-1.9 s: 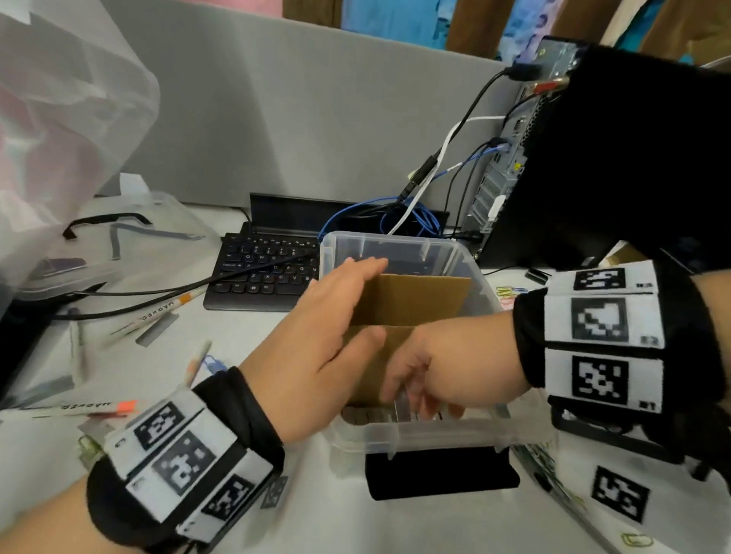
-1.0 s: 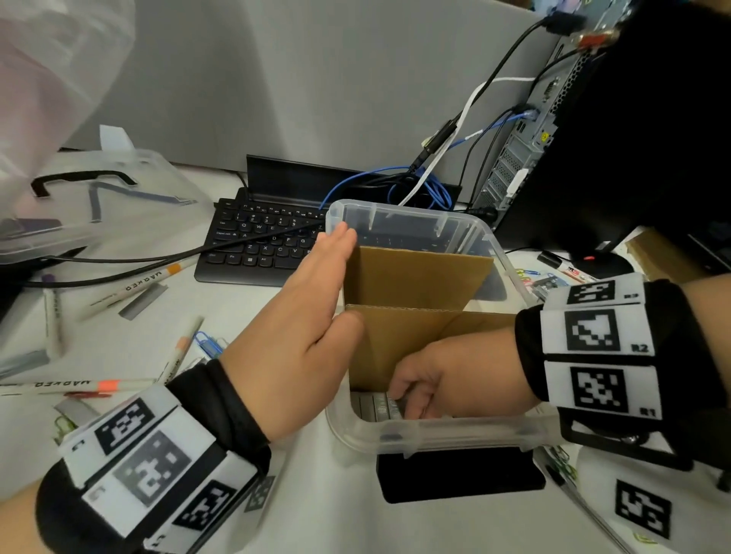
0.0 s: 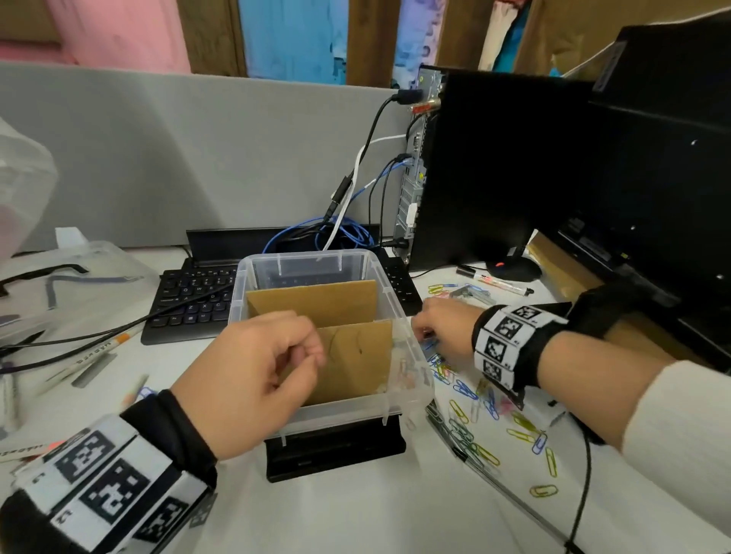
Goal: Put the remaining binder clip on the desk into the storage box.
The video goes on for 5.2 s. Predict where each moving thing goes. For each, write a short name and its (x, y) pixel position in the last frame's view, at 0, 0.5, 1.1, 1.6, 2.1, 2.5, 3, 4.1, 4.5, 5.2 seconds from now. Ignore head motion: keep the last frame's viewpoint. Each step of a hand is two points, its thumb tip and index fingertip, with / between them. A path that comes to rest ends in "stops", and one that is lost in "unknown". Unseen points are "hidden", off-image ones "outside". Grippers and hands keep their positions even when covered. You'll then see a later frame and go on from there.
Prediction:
staple strip: hidden hidden hidden hidden (453, 293) (382, 293) (315, 318) (319, 308) (271, 268) (266, 278)
staple strip: hidden hidden (428, 349) (429, 346) (455, 298) (389, 291) (339, 318) (331, 316) hidden hidden
left hand: (316, 363)/(321, 376) (323, 364)/(314, 385) (321, 367)/(316, 385) (318, 367)/(319, 384) (315, 367)/(320, 382) (342, 350)/(337, 332) (323, 336)/(323, 305) (306, 320)/(323, 307) (263, 277)/(274, 264) (261, 294)/(274, 277)
right hand: (440, 343)/(422, 342) (429, 354)/(412, 347) (432, 355)/(428, 348) (437, 349)/(436, 348) (452, 303)/(453, 299) (375, 293)/(363, 282) (325, 316)/(322, 296) (344, 308)/(341, 300) (375, 283)/(368, 290) (341, 330)/(324, 342)

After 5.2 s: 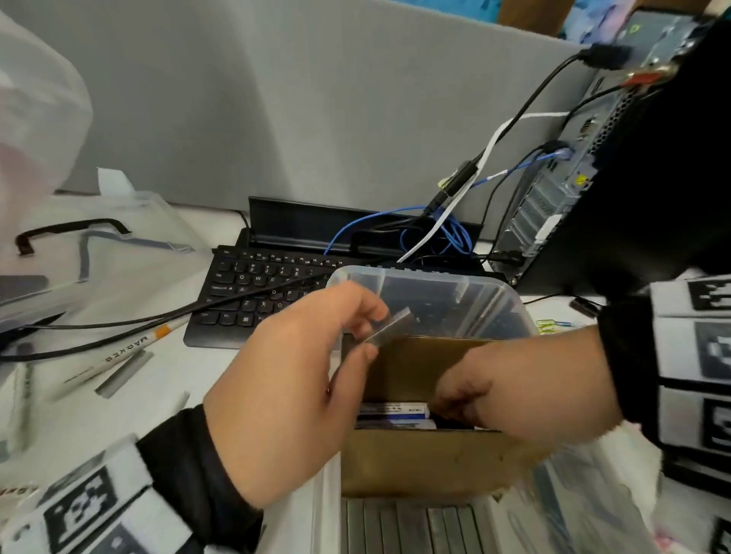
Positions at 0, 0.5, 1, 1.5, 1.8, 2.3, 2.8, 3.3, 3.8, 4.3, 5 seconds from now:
staple strip: (386, 329) (384, 336) (385, 339) (384, 339) (387, 338) (400, 305) (459, 345) (463, 367) (440, 344) (440, 364) (491, 394)
staple strip: hidden hidden hidden hidden hidden (468, 358) (523, 392) (539, 364) (478, 360) (458, 368) (497, 390)
left hand: (374, 354)/(399, 330) (368, 373)/(394, 358) (364, 365)/(391, 344) (360, 360)/(383, 344) (362, 358)/(384, 340) (401, 340)/(398, 299) (469, 400)/(450, 348) (444, 376)/(479, 356) (459, 412)/(465, 368) (456, 404)/(457, 379) (503, 461)/(502, 403)
right hand: (458, 400)/(422, 401) (383, 410)/(400, 441) (359, 414)/(397, 420) (374, 407)/(399, 389) (395, 397)/(431, 434) (536, 300)/(453, 355) (666, 351)/(494, 375) (690, 369)/(509, 348) (506, 380)/(455, 350) (526, 374)/(472, 317) (502, 365)/(486, 336)

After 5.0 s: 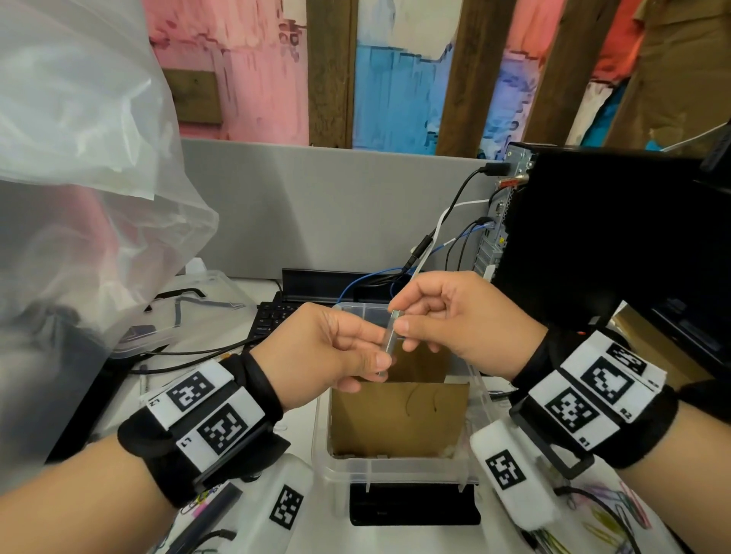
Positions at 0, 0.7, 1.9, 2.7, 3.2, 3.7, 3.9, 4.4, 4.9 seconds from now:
staple strip: (389, 336) (384, 325) (387, 473) hidden hidden hidden hidden hidden hidden
staple strip: (392, 334) (386, 325) (389, 473) hidden hidden hidden hidden hidden hidden
left hand: (392, 360)/(398, 343) (388, 346)/(390, 313) (332, 356)/(357, 322) (333, 358)/(361, 328) (336, 354)/(359, 321) (335, 353)/(352, 324) (333, 353)/(349, 328) (334, 353)/(351, 331) (460, 387)/(470, 359)
right hand: (392, 322)/(387, 311) (378, 363)/(359, 283) (400, 447)/(377, 458) (415, 463)/(399, 471) (514, 345)/(512, 344) (543, 466)/(523, 438) (510, 448)/(505, 436) (493, 427)/(502, 424) (550, 376)/(556, 366)

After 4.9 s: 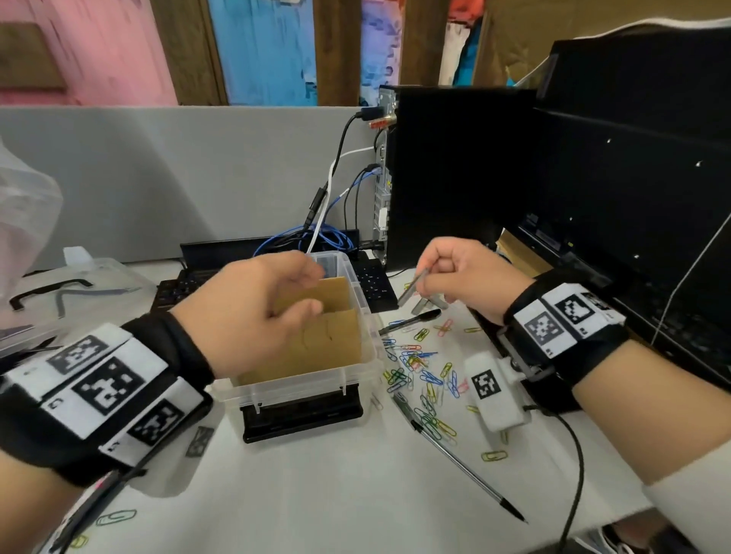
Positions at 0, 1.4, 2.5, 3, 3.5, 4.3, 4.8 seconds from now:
staple strip: (411, 289) (401, 313) (386, 305) (320, 288) (273, 312) (277, 297) (268, 302)
staple strip: (403, 407) (403, 407) (446, 341) (347, 310) (290, 299) (279, 296) (271, 302)
clear ballpoint pen: (459, 460) (462, 392) (448, 400) (448, 400) (448, 400) hidden hidden
left hand: (321, 302)/(329, 278) (409, 329)/(403, 324) (391, 325)/(388, 320) (327, 314)/(323, 303) (271, 335)/(278, 321) (271, 303)/(276, 304) (269, 300)/(266, 310)
right hand: (415, 287)/(417, 276) (432, 377)/(448, 369) (448, 332)/(448, 330) (354, 309)/(349, 301) (292, 293)/(282, 290) (286, 276)/(278, 265) (251, 339)/(258, 281)

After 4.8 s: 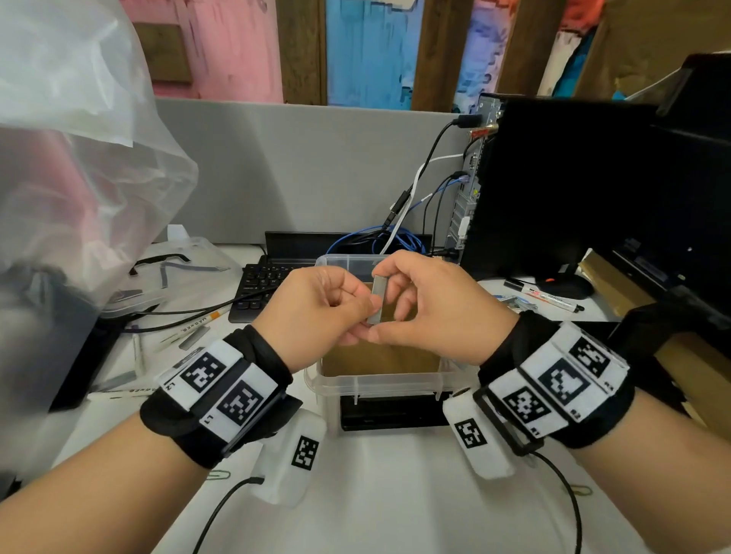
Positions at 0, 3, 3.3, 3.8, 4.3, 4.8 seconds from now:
staple strip: (377, 299) (393, 400) (391, 397) hidden hidden hidden
staple strip: (379, 299) (398, 405) (397, 403) hidden hidden hidden
left hand: (377, 298)/(371, 306) (330, 303)/(329, 256) (331, 304)/(330, 257) (333, 305)/(332, 257) (332, 290)/(334, 253) (331, 290)/(336, 253)
right hand: (362, 333)/(368, 278) (398, 383)/(389, 388) (390, 386)/(379, 393) (399, 351)/(394, 366) (510, 291)/(509, 302) (491, 322)/(490, 314)

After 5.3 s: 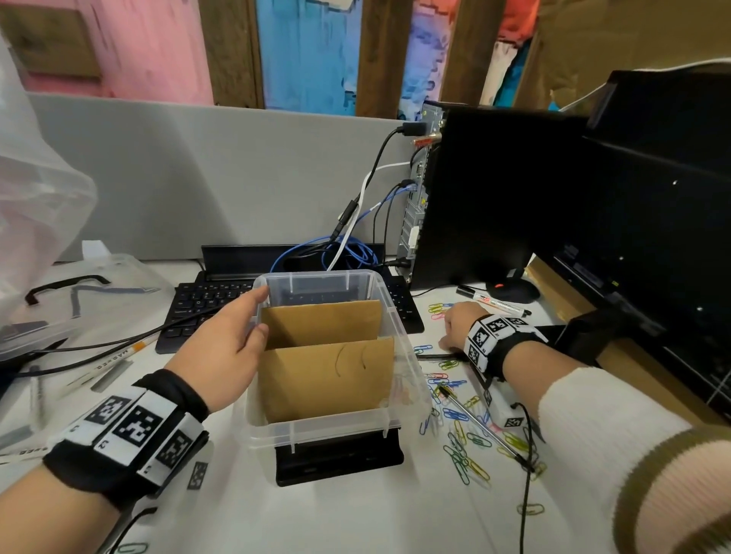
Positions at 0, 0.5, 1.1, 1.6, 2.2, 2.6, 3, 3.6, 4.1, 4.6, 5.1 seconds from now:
staple strip: hidden hidden hidden (442, 278) (320, 340) (323, 346) (320, 342) (323, 356) (323, 348) (326, 358) (318, 340)
staple strip: hidden hidden hidden (464, 265) (351, 337) (364, 332) (352, 340) (336, 338) (348, 337) (352, 327) (350, 337)
left hand: (264, 320)/(269, 277) (264, 319)/(269, 276) (264, 320)/(271, 278) (297, 326)/(294, 285) (327, 364)/(327, 328) (331, 352)/(321, 324) (323, 345)/(329, 315) (331, 354)/(342, 328) (321, 345)/(337, 323) (330, 361)/(345, 340) (319, 339)/(330, 324)
right hand: (444, 343)/(453, 334) (450, 317)/(466, 315) (449, 343)/(461, 330) (436, 267)/(439, 276) (315, 344)/(321, 341) (356, 313)/(334, 320) (349, 320)/(331, 310) (340, 324)/(345, 320) (356, 316)/(353, 307) (366, 318)/(362, 305) (365, 318)/(379, 314)

